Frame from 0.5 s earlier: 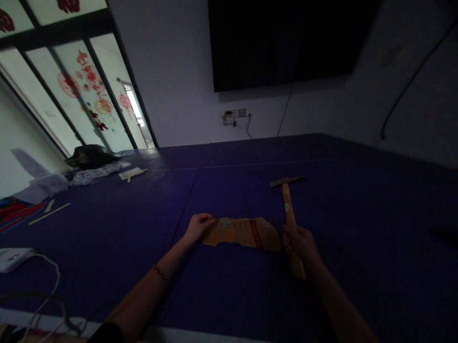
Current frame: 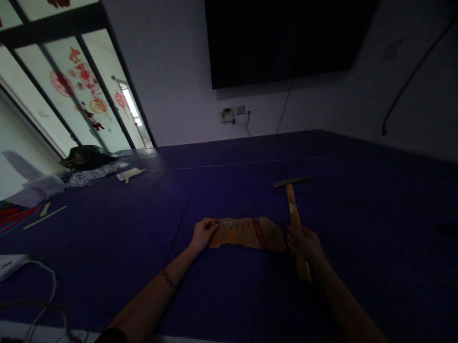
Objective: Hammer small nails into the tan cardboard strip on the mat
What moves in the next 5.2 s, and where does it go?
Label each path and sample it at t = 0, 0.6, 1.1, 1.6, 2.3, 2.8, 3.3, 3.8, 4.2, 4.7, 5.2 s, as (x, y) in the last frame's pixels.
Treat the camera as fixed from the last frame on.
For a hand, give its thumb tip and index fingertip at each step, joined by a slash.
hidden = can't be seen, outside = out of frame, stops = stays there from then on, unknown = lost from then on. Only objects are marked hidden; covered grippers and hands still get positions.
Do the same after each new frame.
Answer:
wooden-handled hammer: (294, 217) (290, 217) (275, 228) (230, 247) (237, 234) (336, 223) (336, 225) (336, 228) (335, 230) (331, 226) (321, 217)
left hand: (217, 225)/(218, 226) (218, 227)/(219, 227) (219, 228)/(219, 230) (220, 229)/(219, 231) (221, 229)/(221, 230) (222, 228)/(219, 215) (233, 244)/(233, 227) (236, 249)/(244, 246) stops
right hand: (285, 225)/(293, 235) (281, 227)/(288, 236) (271, 244)/(278, 256) (239, 283)/(239, 293) (243, 271)/(243, 281) (343, 246)/(352, 260) (346, 247)/(355, 258) (343, 248)/(352, 259) (342, 252)/(351, 262) (341, 246)/(348, 257) (328, 235)/(334, 244)

